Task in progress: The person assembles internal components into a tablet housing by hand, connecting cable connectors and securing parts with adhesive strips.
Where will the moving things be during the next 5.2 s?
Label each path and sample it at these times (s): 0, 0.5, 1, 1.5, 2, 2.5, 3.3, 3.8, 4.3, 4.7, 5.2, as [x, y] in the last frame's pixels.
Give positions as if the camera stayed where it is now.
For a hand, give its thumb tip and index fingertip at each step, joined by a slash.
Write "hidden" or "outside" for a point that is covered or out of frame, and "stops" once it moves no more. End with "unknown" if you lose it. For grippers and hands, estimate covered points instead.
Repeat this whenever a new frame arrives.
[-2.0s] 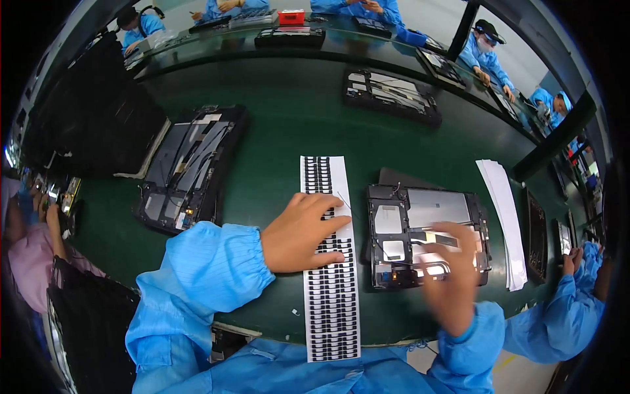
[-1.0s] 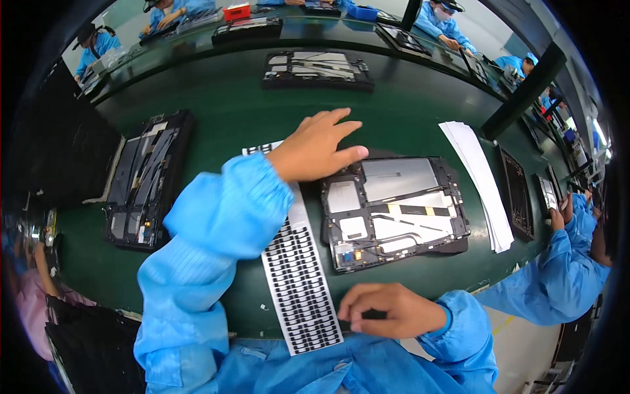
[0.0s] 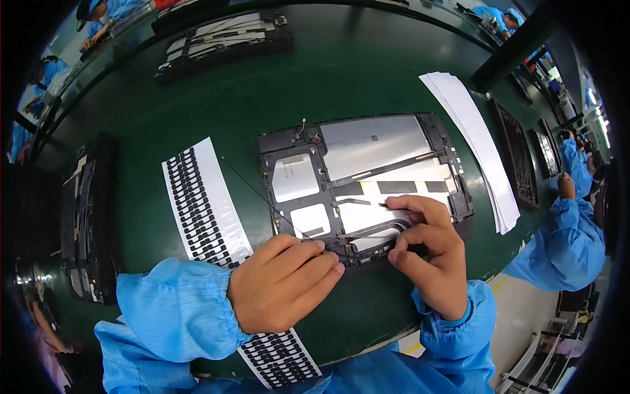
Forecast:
white sheet of black adhesive strips: [228, 258] [228, 258] [228, 258] [228, 258] [245, 287] [232, 248] stops
open tablet housing on black foam tray: [366, 189] [364, 189] [364, 186] [368, 195] [366, 203] [373, 191] [368, 179] [359, 180] stops
left hand: [314, 287]/[333, 266] [332, 298]/[356, 275] [343, 295]/[365, 274] [272, 271]/[298, 238] [237, 275]/[245, 249] [276, 297]/[301, 268] [392, 275]/[413, 251] [396, 284]/[423, 253] [400, 280]/[423, 253] [403, 277]/[425, 250] [348, 313]/[388, 264]
right hand: [395, 256]/[400, 254] [394, 255]/[400, 255] [397, 263]/[398, 251] [410, 268]/[404, 254] [258, 269]/[263, 263] [466, 233]/[467, 231] unknown

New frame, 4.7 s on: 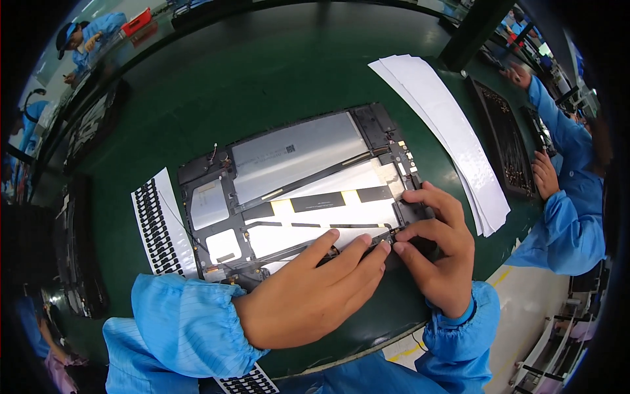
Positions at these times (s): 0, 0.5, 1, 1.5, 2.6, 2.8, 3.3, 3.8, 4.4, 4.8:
open tablet housing on black foam tray: [300, 195] [307, 193] [298, 166] [82, 239] [89, 244] [65, 259] [65, 259] [65, 259] [65, 259] [94, 233]
open tablet housing on black foam tray: [94, 123] [94, 123] [94, 123] [94, 123] [143, 86] [175, 73] [200, 70] [234, 11] [367, 207] [367, 207]
left hand: [347, 297]/[373, 266] [273, 334]/[287, 293] [226, 301]/[160, 245] [107, 311]/[80, 319] [80, 302]/[75, 311] [67, 321]/[58, 341] [164, 100]/[138, 98] [175, 178]/[142, 107] [110, 311]/[75, 281] [56, 238]/[63, 224]
right hand: [403, 244]/[405, 238] [421, 229]/[425, 207] [432, 150]/[421, 127] [70, 157]/[76, 152] [200, 76]/[192, 64] [239, 70]/[230, 56] [258, 51]/[279, 48] [374, 2]/outside [481, 171]/[478, 149] [82, 210]/[108, 182]

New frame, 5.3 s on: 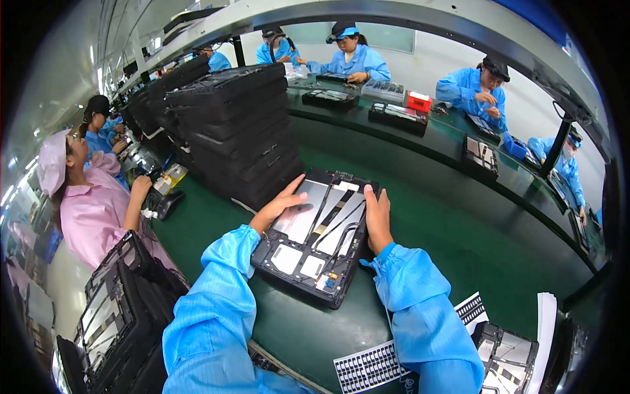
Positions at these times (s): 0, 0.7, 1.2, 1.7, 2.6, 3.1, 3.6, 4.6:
white sheet of black adhesive strips: [389, 361] [389, 361] [389, 361] [389, 361] [389, 361] [418, 350] [417, 341] [420, 340]
open tablet housing on black foam tray: [317, 231] [312, 232] [321, 233] [326, 223] [318, 208] stops
open tablet housing on black foam tray: [504, 360] [504, 360] [504, 360] [504, 360] [504, 360] [495, 364] [482, 336] [491, 338]
left hand: [302, 191]/[304, 177] [299, 176]/[316, 180] [301, 179]/[317, 177] [243, 251]/[237, 241] [376, 335]/[389, 311] [382, 379]/[408, 358] [402, 359]/[417, 328] [415, 360]/[436, 332]
right hand: [368, 187]/[381, 191] [367, 213]/[384, 213] [370, 216]/[385, 216] [393, 177]/[382, 182] [418, 123]/[416, 123] outside/[523, 379] [490, 380]/[521, 346] [440, 341]/[444, 337]

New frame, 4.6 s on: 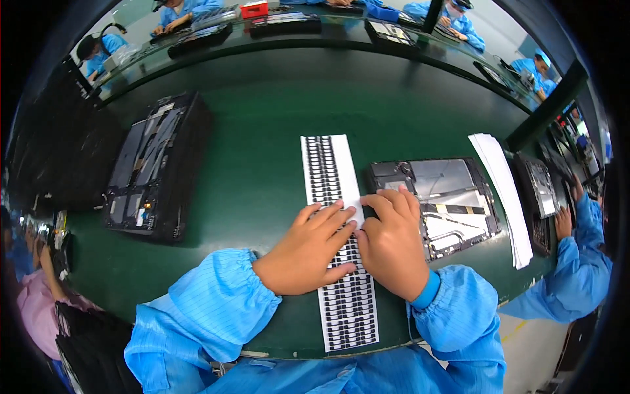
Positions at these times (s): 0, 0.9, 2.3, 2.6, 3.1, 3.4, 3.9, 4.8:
white sheet of black adhesive strips: [340, 243] [339, 231] [339, 231] [339, 231] [339, 231] [343, 242] [328, 257] [307, 228]
left hand: [350, 269]/[355, 225] [398, 297]/[418, 278] [413, 284]/[425, 273] [413, 284]/[425, 275] [416, 286]/[426, 272] [345, 259]/[356, 216] [333, 275]/[339, 232] [433, 279]/[451, 266]
right hand: [366, 235]/[368, 228] [452, 262]/[453, 260] [458, 261]/[462, 253] [453, 263]/[457, 254] [454, 267]/[457, 263] [439, 259]/[441, 247] [352, 247]/[356, 249] [491, 245]/[492, 243]

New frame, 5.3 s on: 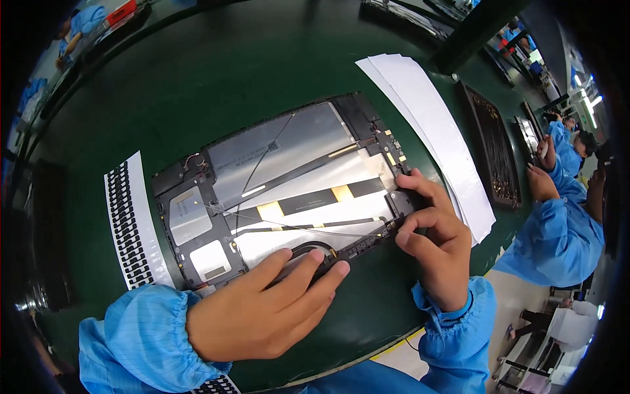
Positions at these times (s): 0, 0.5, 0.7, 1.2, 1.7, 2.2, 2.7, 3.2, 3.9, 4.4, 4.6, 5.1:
open tablet housing on black foam tray: [283, 194] [284, 193] [288, 191] [287, 190] [286, 191] [291, 188] [288, 200] [294, 186] [303, 179] [314, 168] [300, 179] hidden
left hand: [303, 310]/[321, 294] [340, 300]/[352, 279] [341, 290]/[352, 270] stops
right hand: [402, 240]/[404, 238] [398, 240]/[402, 237] [402, 244]/[406, 240] [401, 246]/[404, 234] [400, 247]/[401, 235] [397, 238]/[408, 217] [396, 221]/[408, 200] [398, 207]/[407, 193] [407, 209]/[414, 195] [422, 170]/[429, 153] [409, 156]/[410, 154] outside/[138, 2]

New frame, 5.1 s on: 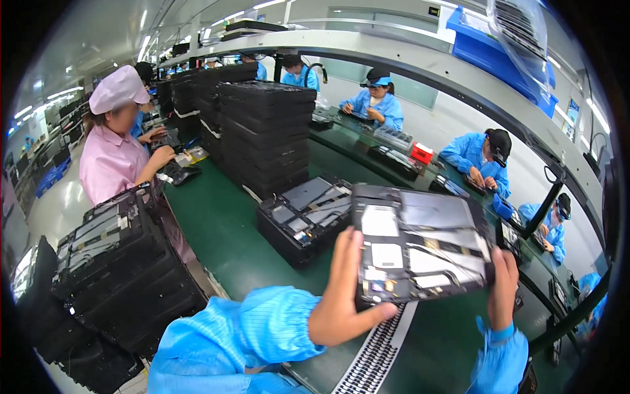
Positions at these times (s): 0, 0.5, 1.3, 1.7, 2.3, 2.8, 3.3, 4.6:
white sheet of black adhesive strips: [379, 350] [379, 350] [379, 350] [375, 329] [410, 330] [410, 330] [410, 330] [373, 333]
open tablet housing on black foam tray: [421, 244] [313, 201] stops
open tablet housing on black foam tray: [517, 296] [517, 296] [517, 296] [517, 296] [491, 261] [479, 266] [493, 240] [438, 353]
left hand: [391, 311]/[356, 236] [309, 260]/[271, 224] [280, 233]/[246, 213] [351, 371]/[382, 348] [442, 266]/[446, 253] [459, 246]/[450, 229] [472, 226]/[458, 197] [364, 356]/[388, 336]
right hand: [496, 252]/[488, 255] [374, 174]/[369, 181] [375, 182]/[375, 193] [487, 278]/[486, 280] [474, 285]/[477, 281] [485, 283]/[492, 296] [514, 267]/[520, 262] [388, 353]/[391, 350]

